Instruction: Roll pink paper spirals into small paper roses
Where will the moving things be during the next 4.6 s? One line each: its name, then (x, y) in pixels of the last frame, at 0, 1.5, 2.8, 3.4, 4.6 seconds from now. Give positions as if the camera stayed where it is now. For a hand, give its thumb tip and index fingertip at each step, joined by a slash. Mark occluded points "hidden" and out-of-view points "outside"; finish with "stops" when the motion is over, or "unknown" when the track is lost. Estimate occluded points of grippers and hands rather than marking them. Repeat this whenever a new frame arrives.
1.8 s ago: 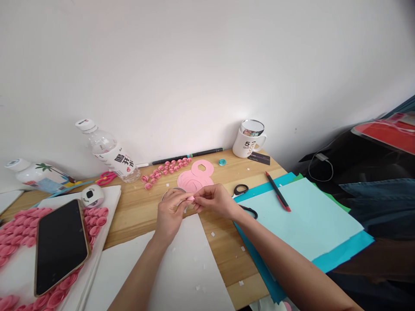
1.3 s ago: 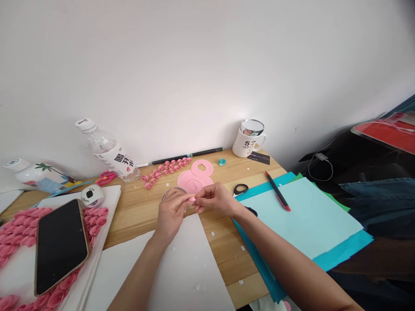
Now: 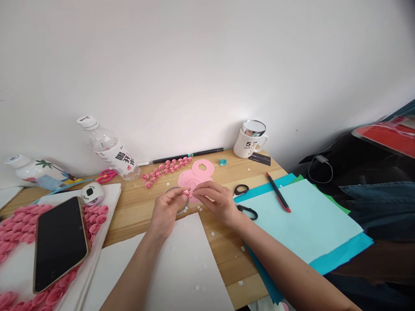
small pink paper rose: (187, 193) (191, 196) (189, 195) (192, 195) (191, 159)
left hand: (188, 195)/(189, 191) (193, 198)/(198, 198) (189, 200)/(193, 195) (191, 200)/(194, 195) (181, 196)/(186, 197)
right hand: (199, 195)/(193, 197) (193, 197)/(193, 200) (191, 197)/(191, 196) (192, 197)/(194, 195) (194, 159)/(193, 157)

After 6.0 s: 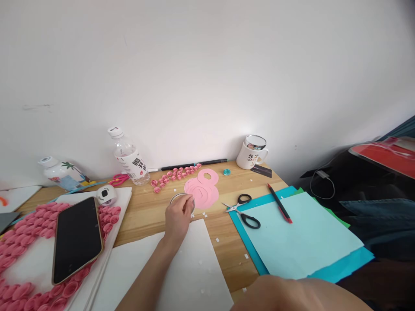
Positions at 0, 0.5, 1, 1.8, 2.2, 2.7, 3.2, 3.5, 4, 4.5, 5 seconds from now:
pink paper spiral: (208, 176) (208, 176) (209, 175) (199, 202) (196, 208) (198, 209) (195, 210) (197, 210) stops
left hand: (190, 200)/(195, 199) (191, 201)/(196, 201) (194, 199)/(197, 202) (195, 196)/(198, 195) (191, 194)/(192, 196) (196, 197)/(197, 200) stops

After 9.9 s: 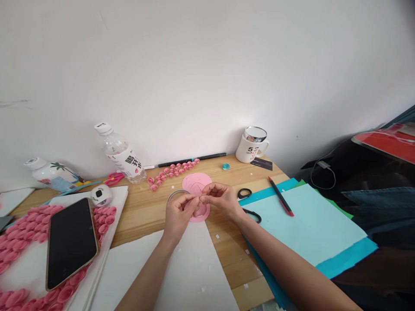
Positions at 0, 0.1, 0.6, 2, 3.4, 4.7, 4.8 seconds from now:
left hand: (200, 199)/(201, 202) (201, 199)/(202, 202) (200, 198)/(200, 202) (198, 197)/(199, 202) (197, 197)/(197, 208) stops
right hand: (203, 200)/(204, 194) (203, 201)/(203, 196) (203, 199)/(200, 196) (205, 196)/(203, 191) (205, 196)/(206, 193) (206, 194)/(207, 192) (207, 192)/(206, 191)

